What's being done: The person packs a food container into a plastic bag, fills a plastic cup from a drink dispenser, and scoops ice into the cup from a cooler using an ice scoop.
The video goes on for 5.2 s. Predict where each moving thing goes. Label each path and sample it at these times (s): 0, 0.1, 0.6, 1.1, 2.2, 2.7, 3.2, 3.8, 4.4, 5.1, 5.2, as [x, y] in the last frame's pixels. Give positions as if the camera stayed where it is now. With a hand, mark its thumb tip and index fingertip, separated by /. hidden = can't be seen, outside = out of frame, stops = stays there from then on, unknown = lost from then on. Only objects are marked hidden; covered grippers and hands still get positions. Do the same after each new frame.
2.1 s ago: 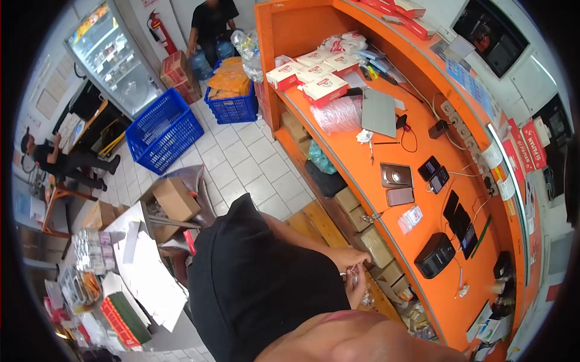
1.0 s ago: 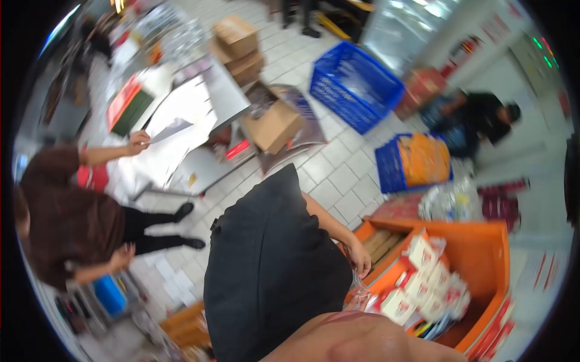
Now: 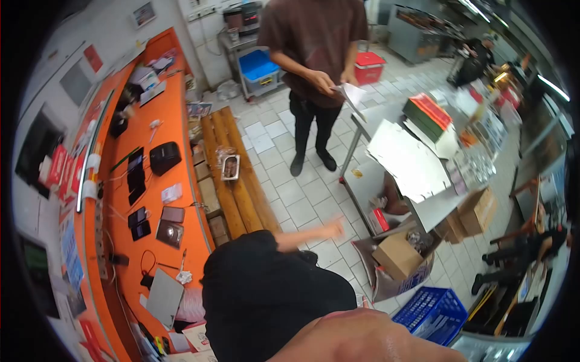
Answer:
small clear plastic pouch: [323, 293] [330, 289] [359, 268] [357, 250] hidden [273, 239] [173, 198] [116, 202] [84, 199] [120, 207] [125, 208]
left hand: [334, 233]/[337, 228] [268, 163]/[266, 161] [277, 180]/[278, 179] [348, 258]/[366, 244] [332, 239]/[338, 230] [271, 240]/[268, 227] [175, 226]/[167, 220] [175, 242]/[169, 239] [165, 233]/[162, 231] [159, 218]/[154, 217] [154, 218]/[150, 218]
right hand: [356, 307]/[365, 297] [357, 298]/[364, 287] [360, 273]/[363, 262] [347, 248]/[351, 242] [313, 242]/[315, 233] [271, 248]/[264, 235] [170, 210]/[167, 212] [113, 206]/[109, 204] [86, 210]/[83, 210] [81, 216]/[82, 228] [94, 216]/[97, 225]

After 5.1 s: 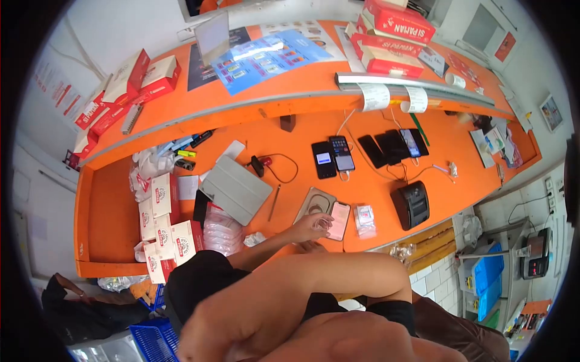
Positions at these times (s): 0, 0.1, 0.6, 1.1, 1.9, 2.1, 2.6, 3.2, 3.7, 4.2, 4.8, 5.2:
small clear plastic pouch: [337, 223] [336, 226] [332, 240] [331, 259] [371, 298] [376, 325] outside outside [456, 348] outside hidden hidden
left hand: [327, 236]/[332, 222] [327, 231]/[330, 217] [326, 247]/[330, 227] [330, 264]/[336, 255] [362, 302]/[372, 297] [368, 325]/[381, 322] [366, 351]/[378, 342] outside [451, 348]/[455, 350] outside unknown
right hand: outside outside [334, 248]/[329, 234] [329, 273]/[330, 254] [363, 316]/[371, 304] [369, 333]/[378, 325] outside outside [455, 348]/[457, 349] outside unknown

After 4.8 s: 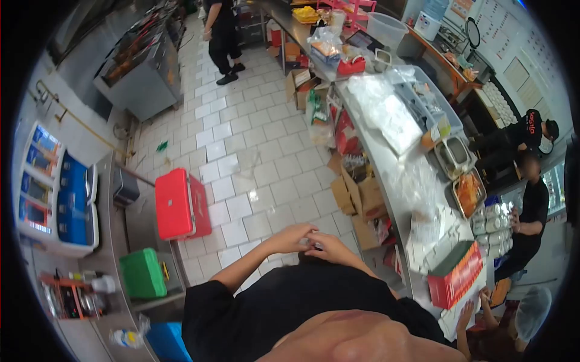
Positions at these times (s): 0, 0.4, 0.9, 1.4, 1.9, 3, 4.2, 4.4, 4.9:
small clear plastic pouch: [309, 243] [320, 127] [322, 59] [334, 51] hidden [340, 52] [333, 45] [332, 45] [352, 47]
left hand: [309, 248]/[315, 230] [319, 132]/[325, 120] [310, 36]/[304, 33] [324, 48]/[328, 49] [321, 52]/[326, 54] [301, 10]/[308, 12] [302, 29]/[310, 32] [303, 29]/[311, 32] [308, 28]/[315, 30]
right hand: [307, 254]/[302, 234] [325, 131]/[321, 125] [319, 60]/[322, 58] [331, 51]/[334, 51] [326, 73]/[329, 75] [340, 51]/[340, 54] [325, 53]/[328, 54] [327, 43]/[328, 44] [351, 45]/[356, 47]

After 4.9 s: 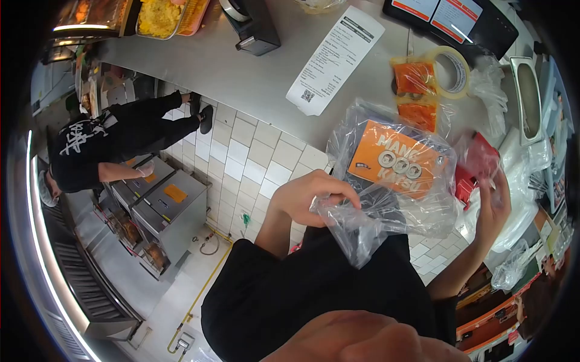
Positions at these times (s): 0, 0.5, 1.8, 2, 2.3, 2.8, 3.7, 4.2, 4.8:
small clear plastic pouch: [480, 163] [482, 171] hidden hidden hidden [471, 330] [479, 323] [500, 313] [516, 306]
clear plastic carrier bag: [385, 181] [397, 174] [409, 158] [419, 167] [464, 312] hidden hidden hidden hidden
food container with orange sleeve: [396, 161] [398, 164] [413, 175] [413, 175] hidden hidden hidden hidden hidden
left hand: [329, 222]/[355, 207] [356, 159]/[355, 132] [397, 156]/[379, 105] [436, 140]/[429, 91] [485, 300]/[506, 289] [469, 327]/[476, 321] [481, 323]/[482, 321] [501, 310]/[501, 309] [512, 304]/[512, 302]
right hand: [484, 180]/[493, 163] [484, 186]/[501, 168] [457, 211]/[466, 194] [464, 238]/[479, 229] [473, 302]/[483, 299] [471, 337]/[477, 334] [481, 322]/[482, 318] [499, 314]/[501, 311] [517, 307]/[517, 305]

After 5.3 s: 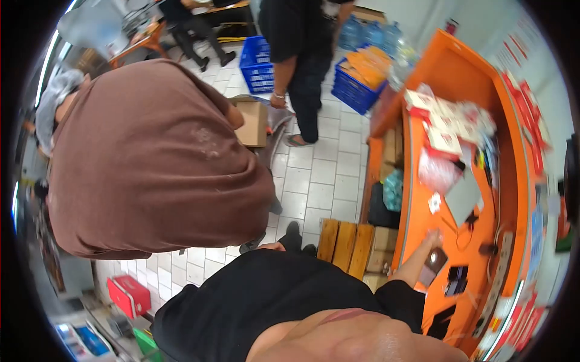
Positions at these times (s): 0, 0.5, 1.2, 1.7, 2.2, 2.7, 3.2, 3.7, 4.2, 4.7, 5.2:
stack of clear plastic cups: hidden hidden [122, 359] [122, 359] [122, 359] [121, 358] [99, 353] [97, 355] [96, 356] [95, 355] [118, 356]
left hand: [284, 249]/[282, 249] [271, 222]/[269, 224] [259, 318]/[262, 316] [172, 332]/[174, 330] [134, 361]/outside [120, 352]/[125, 360] [98, 346]/[101, 348] [94, 346]/[97, 349] [95, 347]/[97, 350] [95, 352]/[101, 358] [100, 361]/outside
right hand: [437, 230]/[436, 235] [267, 128]/[271, 118] [175, 218]/[176, 210] [183, 262]/[185, 257] [125, 323]/[126, 321] [117, 321]/[119, 321] [94, 345]/[95, 347] [91, 347]/[93, 350] [91, 348]/[93, 350] [95, 350]/[96, 351] [117, 352]/[121, 354]

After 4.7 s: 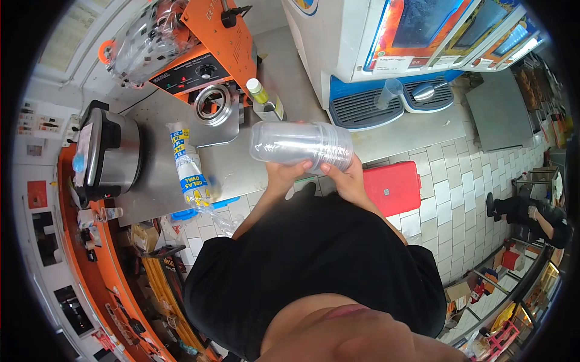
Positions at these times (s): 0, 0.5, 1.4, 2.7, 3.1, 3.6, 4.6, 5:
stack of clear plastic cups: [300, 147] [282, 152] [292, 151] stops
clear plastic drink cup: hidden [229, 153] [335, 188] [345, 180] [345, 176] [350, 165] [345, 160] [344, 160]
small clear measuring cup: [390, 93] [390, 93] [413, 84] [396, 83] stops
left hand: [311, 163]/[290, 125] [245, 169]/[207, 134] [329, 171]/[345, 178] [339, 184]/[366, 167] [328, 203]/[359, 167] [344, 190]/[361, 153] [344, 179]/[355, 149] [344, 178]/[354, 149]
right hand: [321, 165]/[325, 142] [298, 147]/[289, 145] [400, 81]/[420, 78] [392, 72]/[403, 67] [393, 72]/[406, 64] [395, 70]/[405, 62] stops

